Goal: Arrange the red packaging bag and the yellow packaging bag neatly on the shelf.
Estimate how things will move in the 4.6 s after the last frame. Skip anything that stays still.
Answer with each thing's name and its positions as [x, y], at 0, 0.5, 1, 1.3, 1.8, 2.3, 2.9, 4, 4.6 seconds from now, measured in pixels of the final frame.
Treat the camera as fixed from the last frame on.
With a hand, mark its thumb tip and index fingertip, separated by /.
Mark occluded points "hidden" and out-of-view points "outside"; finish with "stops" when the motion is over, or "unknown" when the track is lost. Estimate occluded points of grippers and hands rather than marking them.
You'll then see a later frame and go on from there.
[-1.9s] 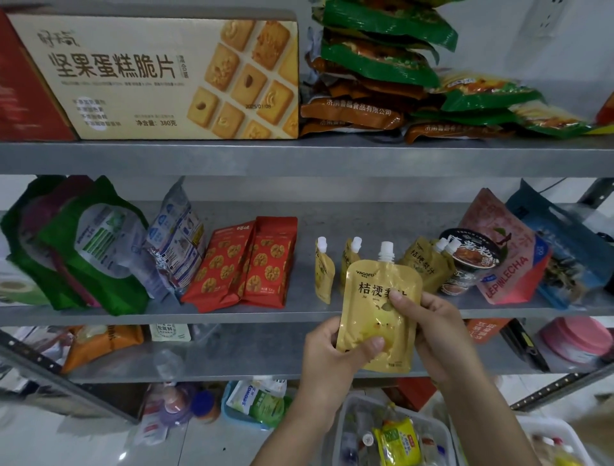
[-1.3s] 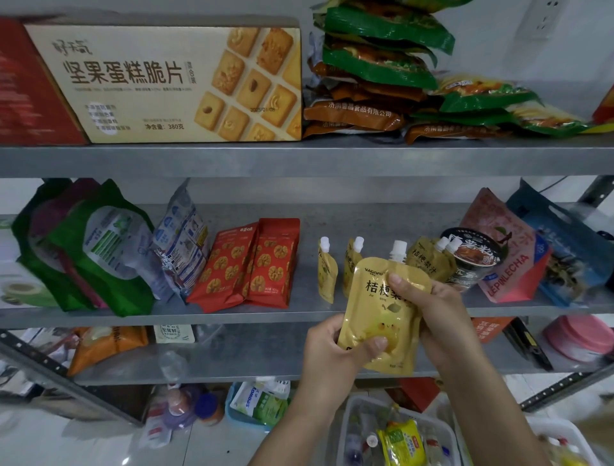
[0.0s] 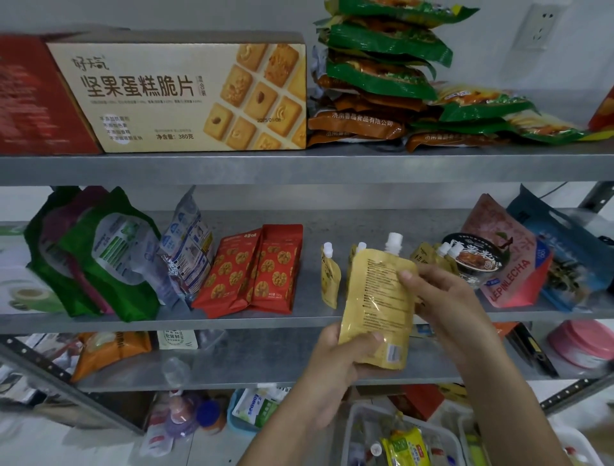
yellow spouted juice pouch: [378, 306] [388, 316] [393, 318] [400, 319] [407, 302] [402, 316] [409, 313] [380, 278] [383, 276]
yellow spouted juice pouch: [446, 263] [446, 263] [446, 263] [446, 263] [446, 263] [446, 263] [446, 263] [446, 263] [437, 277]
left hand: [382, 335]/[384, 323] [390, 355]/[389, 333] [392, 357]/[393, 337] [402, 357]/[395, 331] [392, 354]/[369, 309] [396, 348]/[397, 334] [358, 334]/[339, 307] [324, 346]/[312, 301] [322, 345]/[313, 302]
right hand: [402, 271]/[394, 268] [392, 282]/[386, 277] [398, 283]/[388, 278] [399, 290]/[385, 281] [409, 289]/[399, 276] [405, 308]/[403, 288] [409, 302]/[415, 299] [392, 270]/[398, 271] [431, 288]/[443, 272]

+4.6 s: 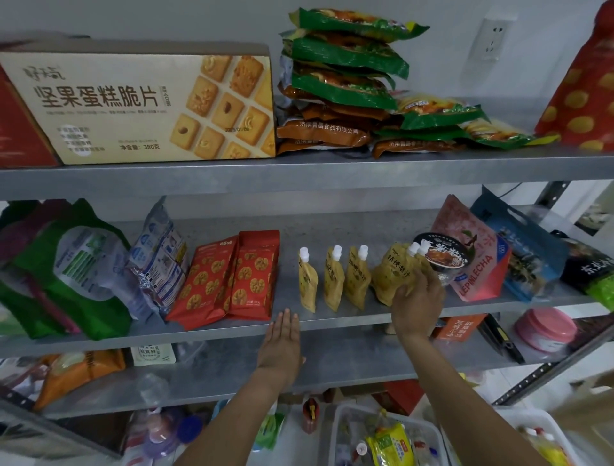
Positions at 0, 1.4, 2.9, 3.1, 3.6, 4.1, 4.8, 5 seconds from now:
yellow spouted juice pouch: [407, 277] [400, 307] [407, 319] [455, 315] [549, 309] [553, 286] [576, 305] [579, 308]
left hand: [302, 349]/[292, 307] [317, 346]/[296, 312] [397, 355]/[391, 339] [422, 355]/[417, 343] [472, 345]/[461, 331] [450, 362]/[437, 293] [492, 357]/[476, 334] [483, 358]/[476, 338]
right hand: [405, 287]/[415, 271] [419, 309]/[415, 317] [391, 332]/[388, 303] [417, 322]/[408, 304] [467, 300]/[449, 297] [485, 286]/[462, 280] [475, 291]/[453, 287] [478, 291]/[459, 287]

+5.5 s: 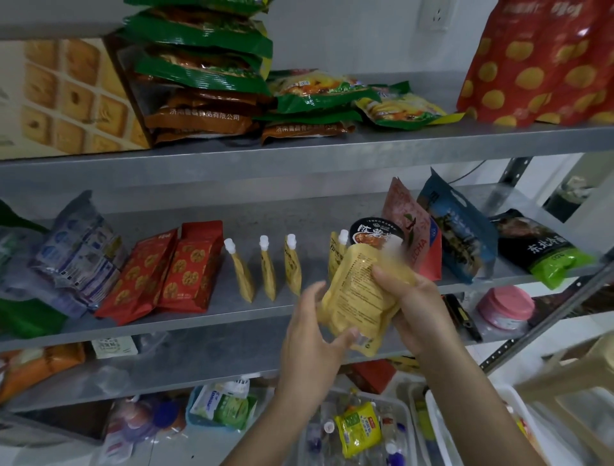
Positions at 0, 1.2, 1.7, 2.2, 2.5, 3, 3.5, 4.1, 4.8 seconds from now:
yellow spouted juice pouch: [363, 298] [339, 313] [335, 317] [326, 286] [317, 273] [313, 267] stops
yellow spouted juice pouch: [337, 253] [337, 253] [337, 253] [337, 253] [337, 253] [337, 253] [337, 253] [344, 268] [345, 295]
left hand: [358, 323]/[332, 280] [334, 335]/[334, 322] [326, 334]/[325, 329] [291, 337]/[267, 300] [287, 339]/[268, 300] [283, 340]/[268, 300] [281, 341]/[268, 300] [280, 343]/[269, 300] [338, 325]/[334, 305]
right hand: [369, 269]/[364, 265] [343, 300]/[342, 289] [339, 307]/[341, 302] [336, 278]/[330, 287] [327, 267]/[320, 277] [318, 258]/[315, 265] [341, 289]/[343, 276] [351, 286]/[347, 273] [372, 287]/[359, 285]

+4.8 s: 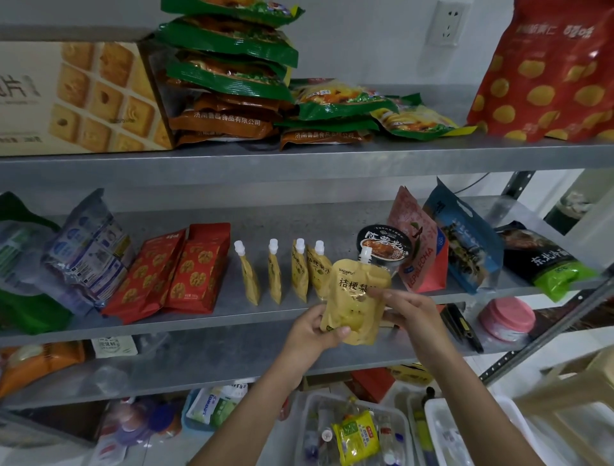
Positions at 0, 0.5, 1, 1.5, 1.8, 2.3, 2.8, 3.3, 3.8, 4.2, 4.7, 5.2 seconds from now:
yellow spouted juice pouch: [356, 300] [361, 299] [355, 297] [348, 304] [351, 297] [331, 296] [335, 301] [340, 308] [332, 289] [334, 304] [338, 303] [357, 279]
left hand: [347, 330]/[342, 310] [352, 332]/[350, 317] [350, 328]/[345, 312] [348, 326]/[346, 319] [368, 330]/[334, 277] [334, 328]/[342, 313] [350, 338]/[352, 323] [351, 339]/[347, 312] [334, 318]/[336, 289] [343, 333]/[352, 323] [336, 332]/[337, 320] [251, 336]/[228, 296]
right hand: [381, 293]/[368, 291] [357, 285]/[351, 279] [351, 280]/[347, 278] [349, 287]/[348, 283] [359, 282]/[357, 284] [347, 270]/[355, 260] [352, 274]/[353, 274] [346, 295]/[349, 285] [348, 273]/[352, 273] [354, 298]/[353, 282] [345, 315]/[347, 298] [362, 287]/[367, 287]

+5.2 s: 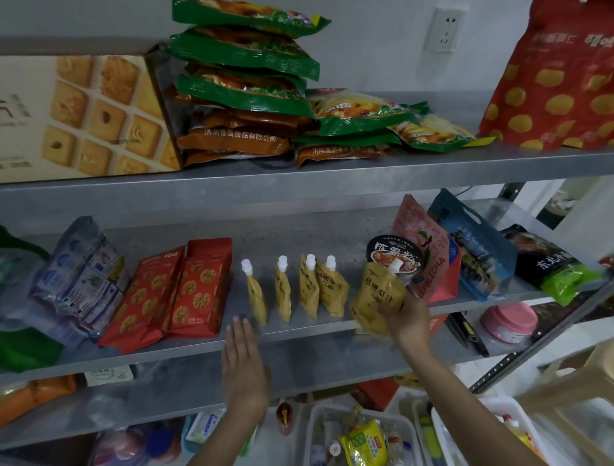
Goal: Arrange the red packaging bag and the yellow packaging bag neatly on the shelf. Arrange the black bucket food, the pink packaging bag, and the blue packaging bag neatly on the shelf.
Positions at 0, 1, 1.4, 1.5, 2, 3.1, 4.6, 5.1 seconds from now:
yellow spouted juice pouch: [378, 299] [358, 282] [360, 284] [360, 284] [360, 284] [360, 284] hidden hidden
black instant noodle cup: [394, 259] [394, 259] [394, 259] [394, 259] [396, 270] [385, 348] [390, 321] [387, 314]
left hand: [261, 359]/[236, 319] [259, 373]/[239, 318] [272, 380]/[253, 323] [270, 380]/[253, 323] [263, 378]/[254, 323] [341, 338]/[346, 327] [346, 284]/[361, 346] [369, 299]/[371, 301]
right hand: [376, 303]/[382, 302] [356, 294]/[360, 294] [390, 296]/[399, 277] [396, 295]/[401, 263] [404, 287]/[392, 261] [413, 352]/[407, 314] [403, 274]/[367, 300] [388, 276]/[391, 281]

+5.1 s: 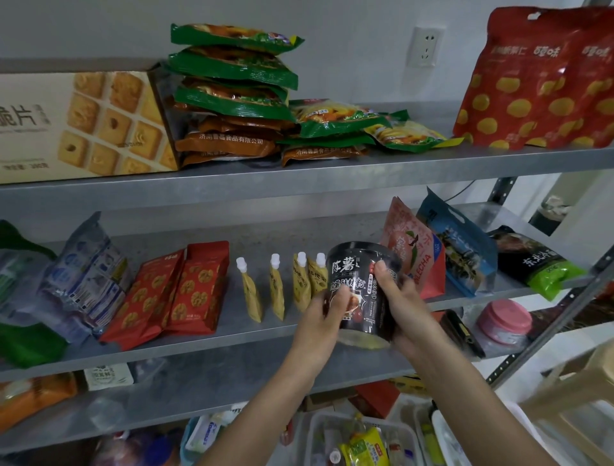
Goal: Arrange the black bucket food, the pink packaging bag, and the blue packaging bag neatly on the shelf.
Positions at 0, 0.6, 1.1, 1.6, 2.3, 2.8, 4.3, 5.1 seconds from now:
black instant noodle cup: [363, 293] [365, 295] [358, 296] [356, 293] [362, 308] [366, 296] [390, 338] [430, 286]
left hand: [349, 284]/[355, 289] [375, 325]/[350, 277] [365, 341]/[342, 277] [372, 334]/[340, 271] [351, 303]/[347, 291] [361, 323]/[343, 280] [405, 376]/[375, 308] [393, 347]/[373, 307]
right hand: [368, 264]/[376, 273] [373, 285]/[362, 268] [362, 321]/[357, 270] [359, 323]/[366, 270] [382, 307]/[364, 283] [354, 340]/[395, 267] [388, 382]/[419, 311] [421, 320]/[449, 268]

